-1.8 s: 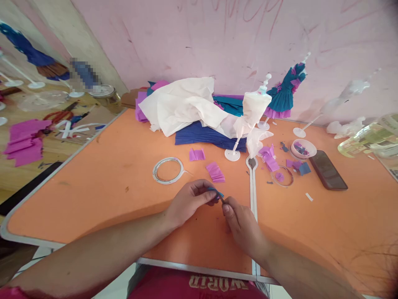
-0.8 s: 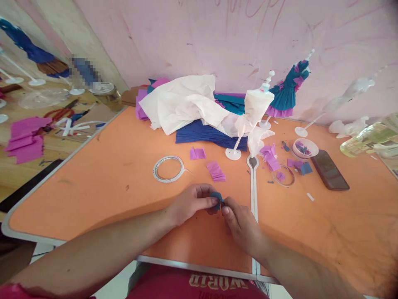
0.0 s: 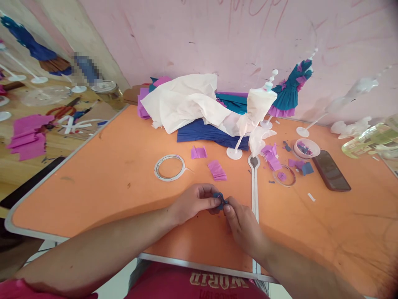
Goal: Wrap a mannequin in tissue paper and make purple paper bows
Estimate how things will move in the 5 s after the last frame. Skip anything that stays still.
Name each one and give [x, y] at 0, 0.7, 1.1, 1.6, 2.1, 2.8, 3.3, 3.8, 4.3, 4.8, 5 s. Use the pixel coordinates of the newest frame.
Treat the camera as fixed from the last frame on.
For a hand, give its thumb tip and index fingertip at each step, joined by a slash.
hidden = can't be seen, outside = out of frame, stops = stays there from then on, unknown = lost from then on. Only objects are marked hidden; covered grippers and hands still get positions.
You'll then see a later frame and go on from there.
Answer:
yellow-handled thread snips: [225, 203] [233, 200] [239, 195] [261, 192] [261, 192] [261, 192] [261, 192] [261, 192] [242, 190] [251, 187] [252, 190]
white tape roll: [170, 168] [170, 168] [170, 168] [170, 168] [170, 168] [170, 168] [170, 168] [170, 168] [177, 169] [175, 158] [180, 155]
purple crepe paper bow piece: [217, 170] [217, 170] [217, 170] [218, 170] [212, 175] [220, 184] [219, 185] [223, 188] [218, 185] stops
blue crepe paper piece: [218, 201] [210, 185] [225, 194] [255, 175] [285, 169] stops
left hand: [223, 201]/[221, 202] [214, 183]/[213, 184] [221, 192]/[224, 196] [217, 194]/[226, 181] [210, 190]/[212, 187] [217, 199]/[220, 198] [216, 195]/[220, 196] [216, 198]/[218, 199] [195, 180]/[185, 176] [183, 165]/[178, 165] [185, 162]/[179, 161]
right hand: [226, 206]/[223, 215] [234, 206]/[242, 206] [242, 206]/[236, 187] [265, 179]/[260, 175] [296, 169]/[292, 161] [229, 197]/[224, 197] [229, 198]/[224, 199] [227, 196]/[225, 198] [241, 189]/[239, 183] [255, 190]/[253, 189] [256, 192]/[251, 177]

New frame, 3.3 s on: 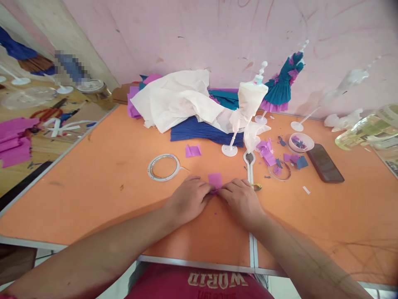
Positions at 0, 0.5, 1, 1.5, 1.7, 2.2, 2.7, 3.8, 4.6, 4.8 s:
yellow-handled thread snips: [256, 188] [256, 188] [238, 186] [247, 183] [248, 185] [261, 188] [246, 229] [224, 229] [228, 221] [226, 222]
white tape roll: [164, 167] [164, 167] [171, 168] [169, 157] [173, 154] [197, 163] [211, 185] [217, 185] [214, 186] [214, 187]
purple crepe paper bow piece: [215, 182] [219, 185] [229, 189] stops
left hand: [212, 193]/[216, 193] [211, 195]/[214, 196] [189, 178]/[180, 174] [177, 163]/[171, 164] [178, 161]/[172, 160] [198, 180]/[194, 177] [215, 203]/[207, 202] [217, 195]/[223, 177] [217, 199]/[220, 176] [219, 201]/[220, 177]
right hand: [225, 195]/[220, 196] [223, 193]/[221, 195] [237, 186]/[234, 179] [251, 185]/[249, 184] [251, 187]/[246, 173] [252, 183]/[247, 172] [234, 209]/[227, 205] [227, 207]/[217, 201] [227, 205]/[220, 198] [227, 205]/[221, 198]

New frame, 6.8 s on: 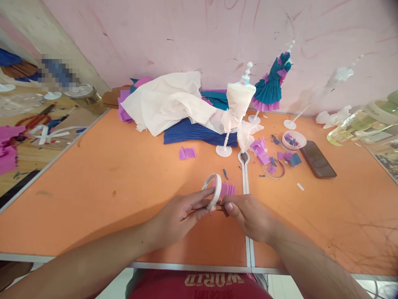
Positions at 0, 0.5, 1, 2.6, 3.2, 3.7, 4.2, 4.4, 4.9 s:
yellow-handled thread snips: [224, 208] [221, 213] [220, 214] [252, 187] [262, 188] stops
white tape roll: [212, 192] [212, 195] [212, 197] [164, 169] [159, 168] stops
purple crepe paper bow piece: [227, 190] [227, 190] [227, 190] [227, 190] [213, 198] [210, 196] stops
left hand: [211, 207]/[220, 188] [212, 212]/[221, 193] [209, 213]/[220, 195] [178, 178]/[176, 164] [216, 214]/[214, 204] unknown
right hand: [225, 206]/[227, 217] [223, 210]/[217, 216] [219, 213]/[215, 213] [252, 189]/[255, 183] [224, 204]/[220, 203] [221, 205]/[220, 208] stops

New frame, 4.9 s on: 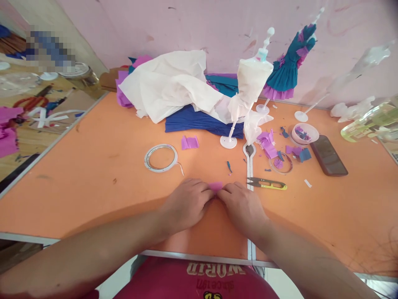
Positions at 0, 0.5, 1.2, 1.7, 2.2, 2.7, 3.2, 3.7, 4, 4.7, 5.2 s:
purple crepe paper bow piece: [216, 188] [215, 192] [215, 193] [214, 194] [215, 194] [214, 192] [204, 176] [210, 186] [213, 192] [208, 190] [211, 205]
thin blue paper strip: [229, 166] [229, 166] [229, 166] [229, 166] [229, 166] [229, 166] [228, 165] [212, 194] [211, 192] [209, 190] [211, 201]
left hand: [211, 197]/[215, 197] [211, 196]/[214, 196] [212, 196]/[211, 196] [211, 194]/[211, 195] [210, 194]/[215, 193] [210, 190]/[212, 194] [203, 176]/[206, 176] [210, 188]/[209, 189] [210, 193]/[212, 194] [206, 190]/[209, 191] [209, 204]/[210, 206]
right hand: [227, 197]/[223, 200] [226, 196]/[222, 199] [223, 193]/[221, 195] [218, 196]/[220, 196] [223, 195]/[219, 197] [221, 191]/[219, 189] [232, 164]/[232, 166] [214, 195]/[220, 190] [213, 192]/[221, 180] [210, 195]/[216, 176] [213, 196]/[212, 188]

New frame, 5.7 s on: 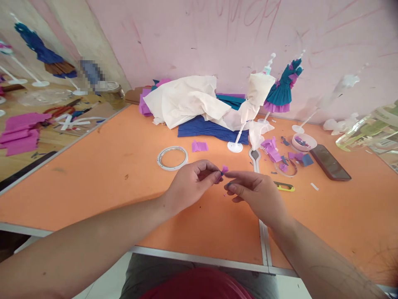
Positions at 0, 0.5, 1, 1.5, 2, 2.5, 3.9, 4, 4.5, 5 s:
purple crepe paper bow piece: [224, 171] [228, 177] [228, 178] [226, 187] [231, 177] [228, 179] [223, 177] [223, 176] [225, 178] [229, 176]
thin blue paper strip: [222, 174] [226, 179] [225, 181] [226, 186] [229, 178] [226, 181] [224, 176] stops
left hand: [223, 173]/[221, 176] [223, 180]/[225, 182] [225, 178]/[226, 181] [225, 184]/[226, 189] [225, 179]/[223, 174] [224, 183]/[226, 183] [225, 175]/[224, 178] [225, 175]/[224, 178] [226, 178]/[226, 181] [227, 179]/[226, 180]
right hand: [229, 184]/[226, 175] [226, 181]/[227, 176] [229, 181]/[229, 182] [226, 187]/[224, 183] [229, 178]/[229, 179] [226, 183]/[227, 179] [232, 179]/[226, 174] [231, 180]/[226, 176] [229, 179]/[227, 178] [228, 180]/[230, 184]

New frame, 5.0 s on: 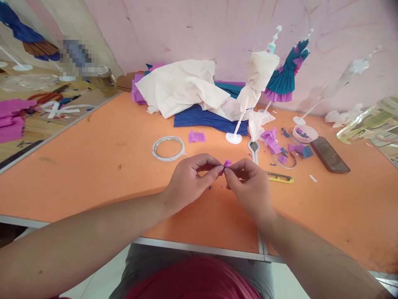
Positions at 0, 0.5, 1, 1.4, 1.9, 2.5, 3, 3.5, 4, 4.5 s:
yellow-handled thread snips: [279, 178] [279, 178] [279, 178] [279, 178] [268, 175] [261, 174] [260, 174] [264, 172] [272, 169] [272, 169]
purple crepe paper bow piece: [226, 165] [219, 159] [217, 160] [225, 176] [220, 173] [218, 170] [220, 173] [219, 165] [223, 168] [224, 167]
thin blue paper strip: [225, 167] [221, 164] [217, 161] [225, 177] [220, 173] [219, 171] [220, 173] [220, 167] [224, 168] [224, 167]
left hand: [224, 168]/[224, 170] [217, 162]/[215, 162] [215, 162]/[216, 162] [224, 177]/[225, 182] [220, 172]/[220, 174] [220, 170]/[218, 175] [221, 172]/[219, 177] [220, 165]/[218, 172] stops
right hand: [226, 170]/[228, 174] [223, 179]/[214, 165] [227, 179]/[218, 163] [229, 170]/[228, 174] [247, 162]/[246, 153] [265, 166]/[260, 167] [257, 169]/[257, 171] [246, 160]/[246, 161] [230, 167]/[229, 168] [226, 168]/[227, 170]

